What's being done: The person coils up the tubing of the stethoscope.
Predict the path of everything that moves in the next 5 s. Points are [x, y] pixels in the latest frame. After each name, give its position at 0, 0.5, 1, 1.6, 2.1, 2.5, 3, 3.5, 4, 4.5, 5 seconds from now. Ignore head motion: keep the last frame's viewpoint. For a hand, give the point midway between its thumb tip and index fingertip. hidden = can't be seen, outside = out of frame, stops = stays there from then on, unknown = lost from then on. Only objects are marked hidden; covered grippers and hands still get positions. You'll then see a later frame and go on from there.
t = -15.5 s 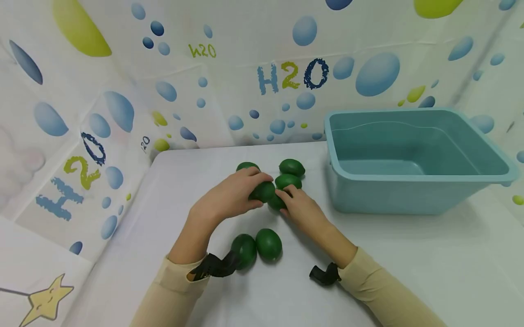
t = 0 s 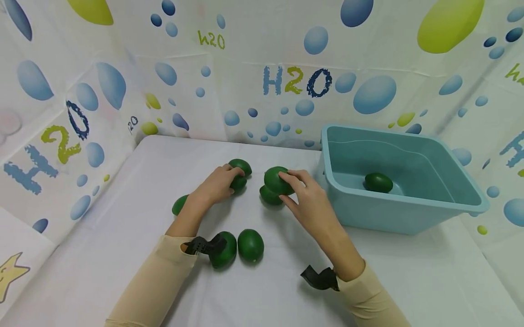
green lime: [279, 181] [284, 176] [290, 172] [299, 168] [310, 161] [325, 156] [349, 149] [369, 147] [372, 153] [368, 157] [367, 158]
right hand: [274, 186] [280, 181] [286, 177] [294, 172] [306, 167] [321, 161] [346, 154] [365, 152] [366, 156] [364, 159] [364, 160]

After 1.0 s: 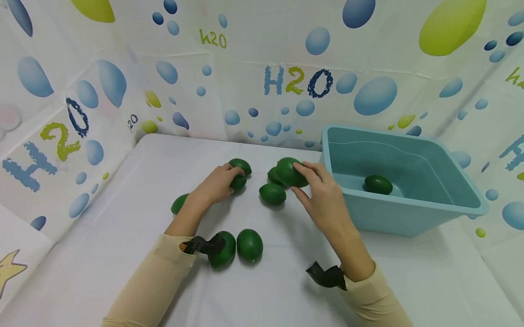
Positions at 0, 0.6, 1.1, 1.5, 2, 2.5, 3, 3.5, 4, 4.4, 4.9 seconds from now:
green lime: [292, 173] [300, 168] [312, 161] [328, 157] [352, 150] [373, 148] [375, 153] [370, 158] [369, 159] [367, 165] [350, 181]
right hand: [286, 177] [295, 173] [307, 167] [322, 162] [347, 155] [366, 153] [367, 157] [365, 161] [364, 162] [366, 161] [371, 159]

